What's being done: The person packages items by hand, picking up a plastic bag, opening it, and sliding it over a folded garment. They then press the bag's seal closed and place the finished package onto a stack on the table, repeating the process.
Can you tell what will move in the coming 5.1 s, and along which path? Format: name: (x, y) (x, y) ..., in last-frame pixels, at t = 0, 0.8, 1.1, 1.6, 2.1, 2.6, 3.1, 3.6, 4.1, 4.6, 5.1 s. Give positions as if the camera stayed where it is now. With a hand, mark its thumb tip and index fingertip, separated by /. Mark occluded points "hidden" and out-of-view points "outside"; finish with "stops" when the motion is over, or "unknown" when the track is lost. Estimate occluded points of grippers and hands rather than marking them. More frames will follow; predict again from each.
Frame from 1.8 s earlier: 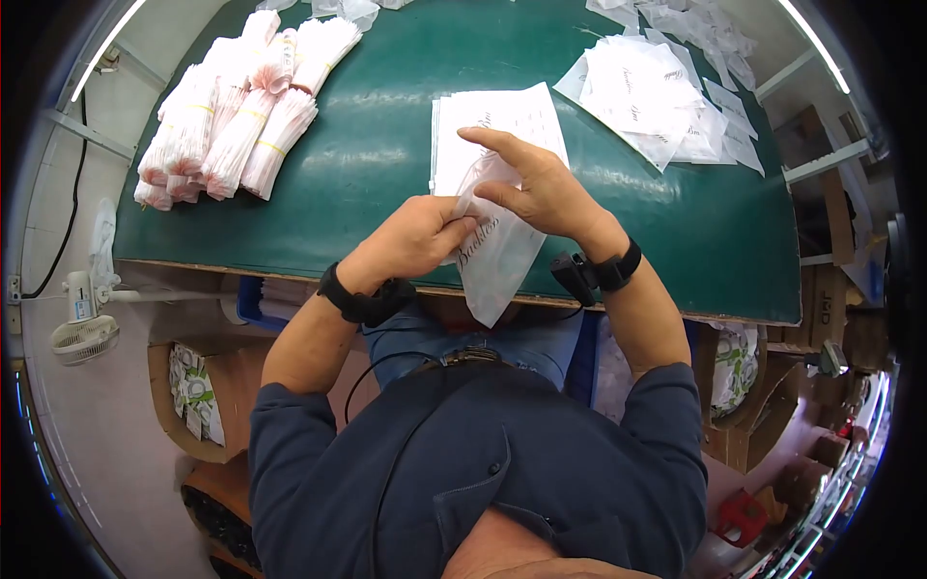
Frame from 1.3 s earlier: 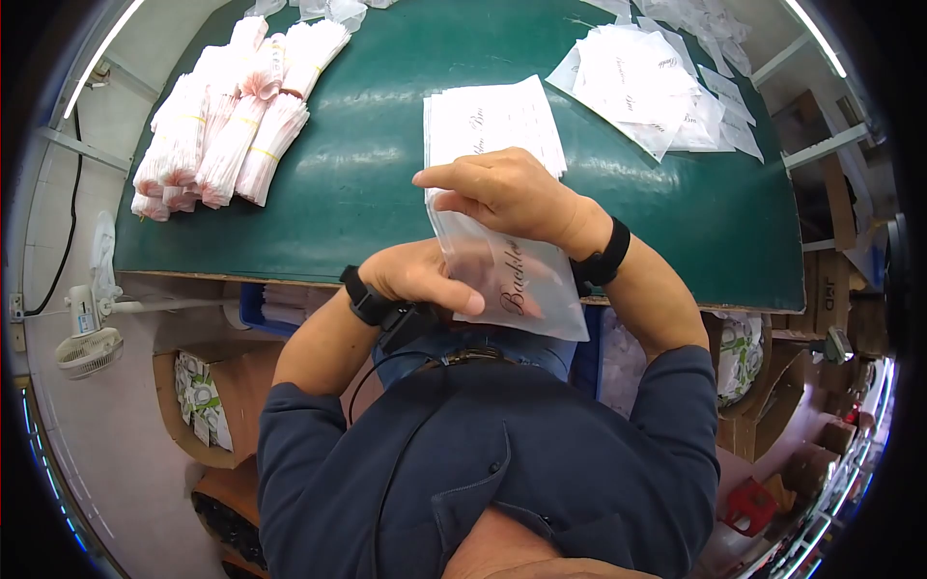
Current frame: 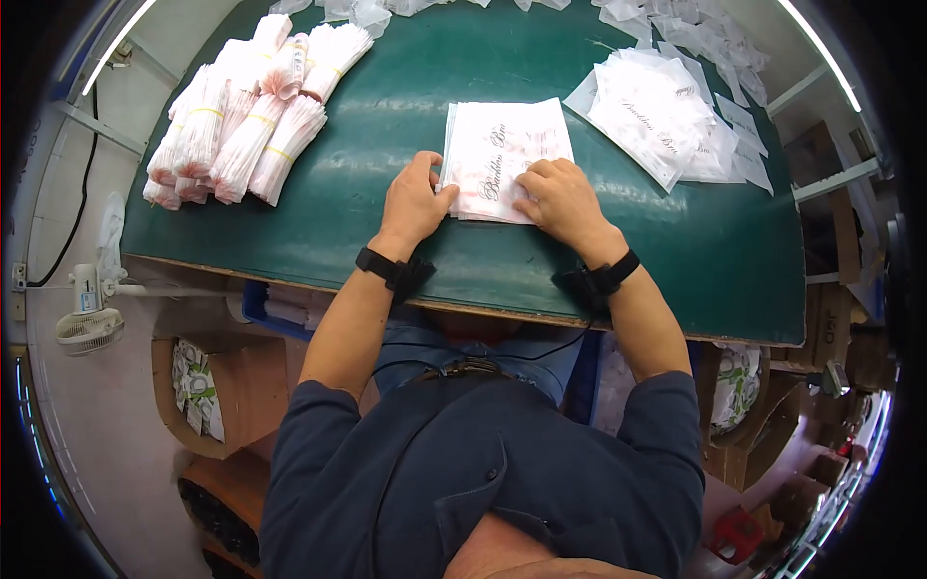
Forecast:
frosted printed zip bag: (504, 159) (507, 159) (487, 163) (485, 243) (484, 263) (497, 268) (502, 271) (511, 287) (637, 134) stops
frosted printed zip bag: hidden hidden hidden (433, 195) (433, 195) (433, 195) (433, 195) (433, 195) (474, 201) (485, 247) (497, 257)
left hand: (458, 191)/(439, 171) (453, 182)/(434, 165) (436, 179)/(442, 177) (462, 224)/(460, 219) (468, 232)/(465, 225) (451, 239)/(449, 230) (486, 261)/(485, 254) (488, 368)/(499, 357) (424, 207)/(413, 195) (444, 219)/(436, 216) (459, 229)/(453, 223)
right hand: (521, 202)/(521, 183) (539, 165)/(539, 148) (531, 190)/(531, 175) (510, 219)/(507, 206) (490, 226)/(483, 219) (527, 233)/(536, 222) (482, 219)/(492, 208) (461, 224)/(454, 210) (591, 145)/(594, 125) (484, 205)/(484, 199) (512, 206)/(508, 201)

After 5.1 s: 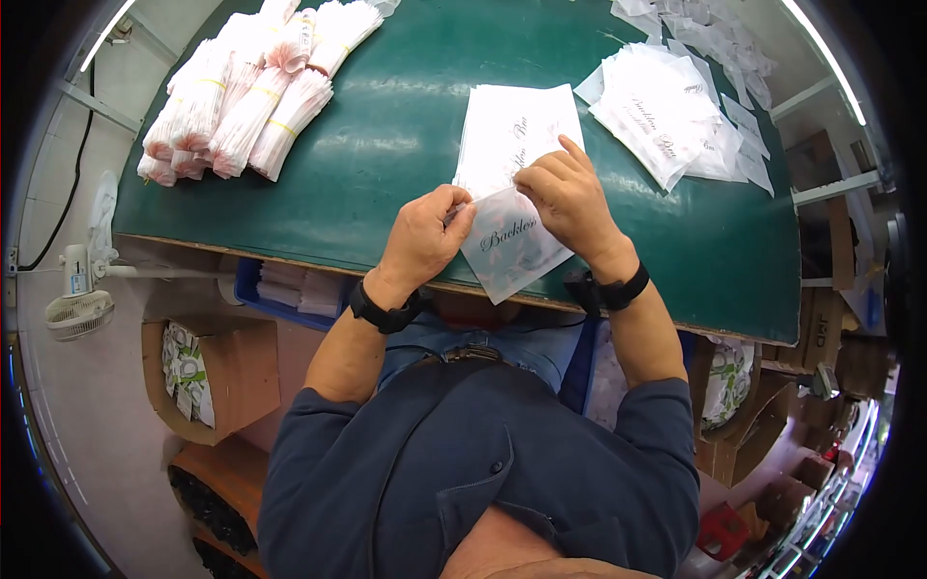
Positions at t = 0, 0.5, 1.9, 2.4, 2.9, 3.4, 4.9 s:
frosted printed zip bag: (517, 236) (524, 249) (528, 243) (522, 247) (501, 238) (502, 284) (653, 121)
frosted printed zip bag: (519, 133) (519, 133) (519, 133) (519, 133) (519, 133) (519, 133) (538, 150)
left hand: (472, 208)/(465, 202) (477, 217)/(471, 209) (474, 228)/(470, 219) (477, 233)/(474, 223) (473, 223)/(470, 201) (509, 339)/(527, 327) (490, 173)/(481, 166)
right hand: (526, 188)/(524, 182) (497, 212)/(494, 204) (496, 227)/(491, 219) (490, 230)/(490, 222) (527, 220)/(531, 209) (451, 232)/(444, 228) (545, 191)/(555, 154)

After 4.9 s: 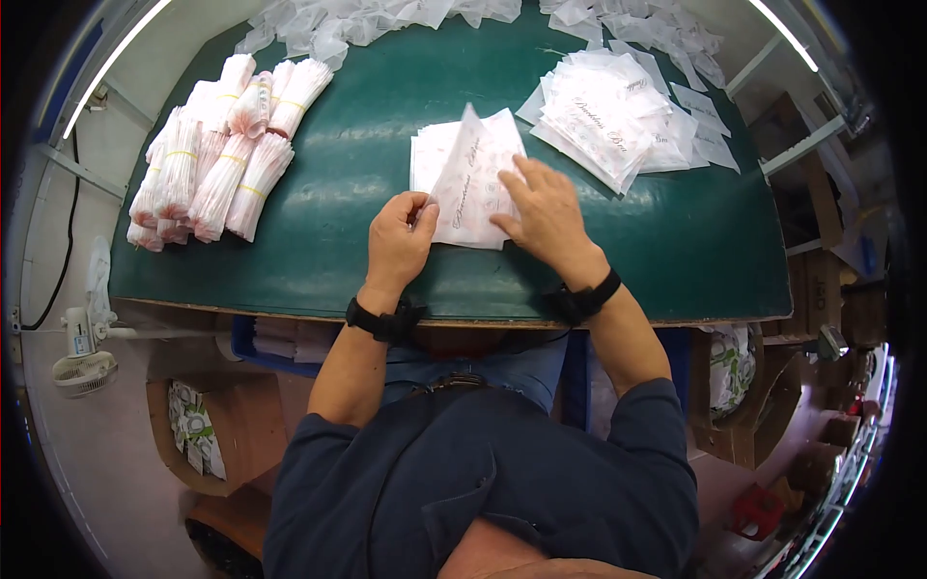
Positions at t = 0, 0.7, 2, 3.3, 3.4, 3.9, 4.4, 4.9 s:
frosted printed zip bag: (475, 181) (467, 260) (469, 283) (592, 105) stops
frosted printed zip bag: hidden (459, 177) (459, 177) (459, 177) (459, 177) (467, 175) (459, 179) (459, 244)
left hand: (437, 210)/(428, 205) (421, 254)/(416, 248) (410, 274)/(409, 266) (429, 228)/(410, 202) (438, 236)/(419, 211) (441, 220)/(422, 206) (441, 217)/(433, 203) (432, 219)/(426, 202)
right hand: (491, 218)/(494, 181) (444, 245)/(439, 237) (480, 256)/(485, 245) (622, 121)/(640, 103) (541, 167)/(546, 136) (477, 250)/(473, 203) (467, 214)/(462, 173) (460, 209)/(453, 194)

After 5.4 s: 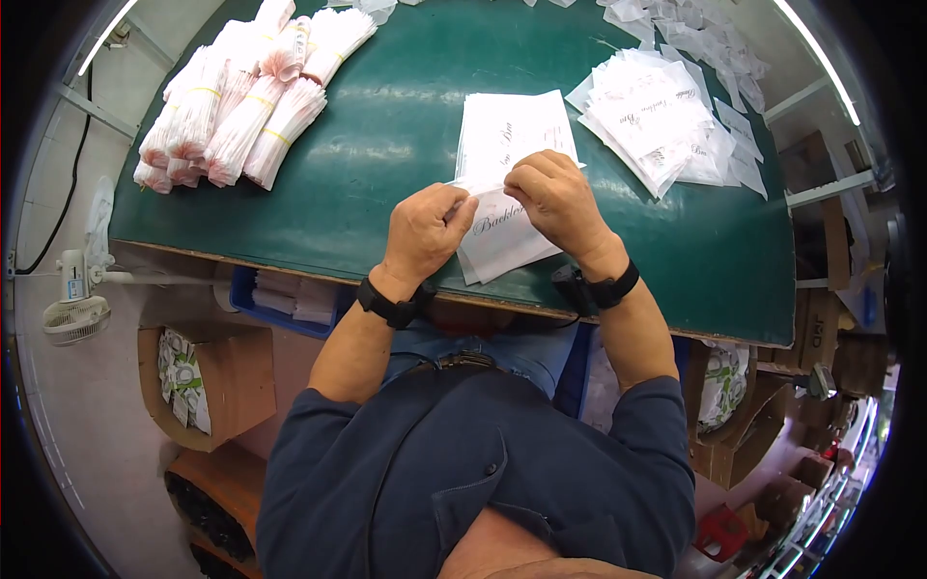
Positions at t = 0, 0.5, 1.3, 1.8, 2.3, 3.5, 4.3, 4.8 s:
frosted printed zip bag: (510, 227) (510, 238) (512, 247) (511, 264) (524, 263) (641, 121) stops
frosted printed zip bag: hidden hidden (514, 142) (514, 142) (514, 142) (514, 255) (517, 267) (513, 259)
left hand: (473, 205)/(465, 202) (476, 214)/(468, 209) (454, 236)/(450, 229) (493, 279)/(507, 256) (507, 296)/(531, 239) (472, 229)/(463, 231) (474, 239)/(467, 235) (483, 245)/(484, 215)
right hand: (512, 192)/(516, 188) (495, 210)/(492, 199) (542, 206)/(548, 195) (486, 215)/(490, 205) (519, 212)/(519, 202) (515, 210)/(513, 199) (485, 238)/(487, 230) (519, 227)/(534, 217)

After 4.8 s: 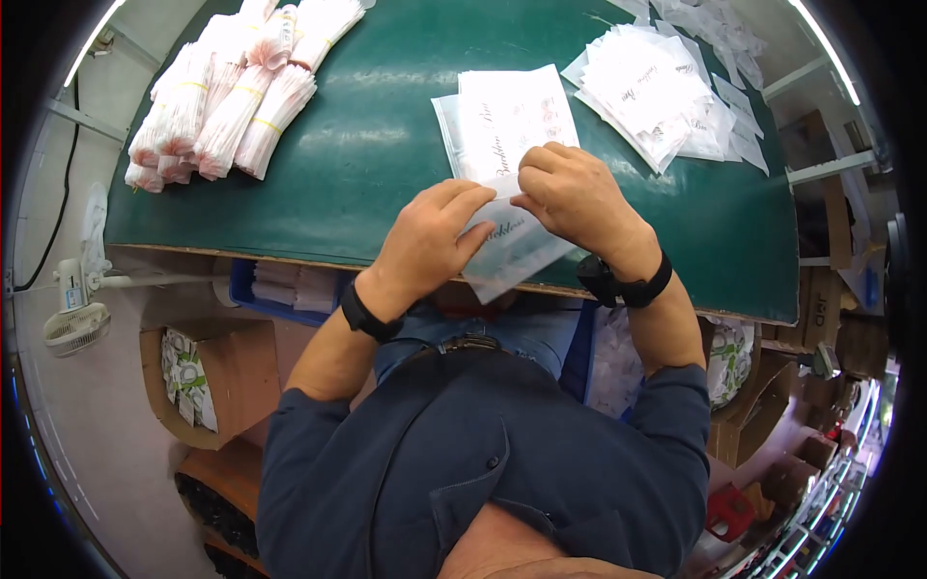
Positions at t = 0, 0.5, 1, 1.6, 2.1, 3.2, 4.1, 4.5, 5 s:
frosted printed zip bag: (514, 236) (512, 292) (526, 269) (514, 299) (510, 223) (581, 93) (640, 88) stops
frosted printed zip bag: (511, 119) (511, 119) (511, 119) (511, 119) (511, 119) (511, 119) (510, 157) (498, 240) (499, 238)
left hand: (483, 221)/(483, 191) (490, 312)/(496, 297) (518, 280)/(538, 282) (512, 335)/(538, 345) (505, 251)/(541, 243) (443, 179)/(458, 149) (477, 173)/(472, 158) (461, 202)/(457, 201) (465, 210)/(460, 207)
right hand: (520, 202)/(534, 191) (481, 244)/(499, 225) (486, 199)/(496, 181) (458, 235)/(472, 225) (555, 150)/(575, 116) (626, 139)/(621, 146) (541, 169)/(555, 133) (507, 189)/(512, 180) (499, 192)/(494, 184)

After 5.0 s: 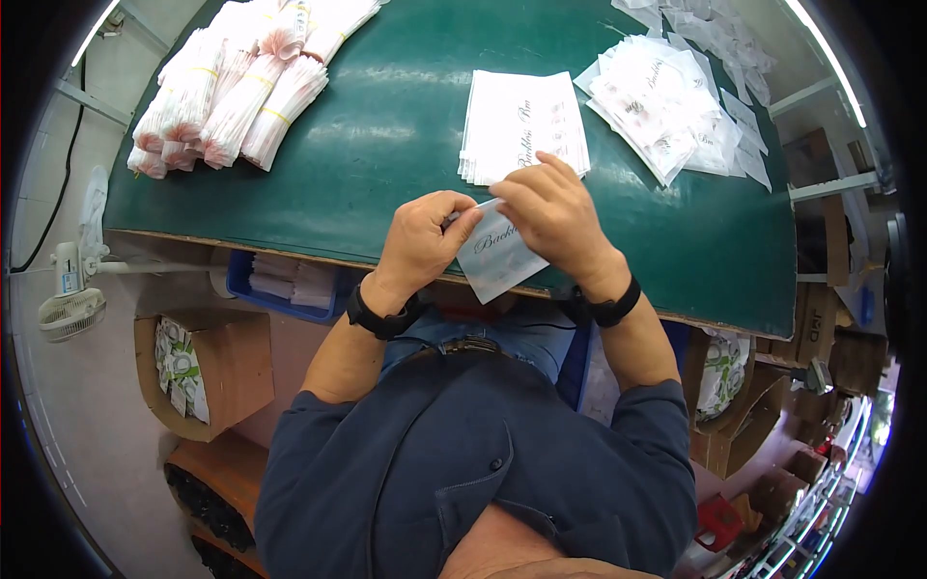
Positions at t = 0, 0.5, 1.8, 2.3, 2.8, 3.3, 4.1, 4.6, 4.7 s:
frosted printed zip bag: (513, 243) (519, 250) (519, 250) (526, 257) (533, 272) (691, 179) stops
frosted printed zip bag: (523, 126) (523, 126) (523, 126) (523, 126) (523, 126) (523, 126) (536, 130) (519, 221) (516, 215)
left hand: (477, 213)/(471, 209) (479, 223)/(477, 217) (495, 241)/(499, 203) (513, 258)/(522, 260) (517, 317)/(552, 269) (485, 167)/(470, 143) (501, 172)/(501, 159) (492, 194)/(495, 172) (485, 192)/(486, 173)
right hand: (512, 197)/(508, 189) (496, 217)/(489, 210) (530, 227)/(540, 217) (484, 185)/(493, 172) (501, 201)/(507, 199) (629, 124)/(643, 105) (551, 160)/(560, 127) (513, 191)/(511, 182) (518, 182)/(518, 175)

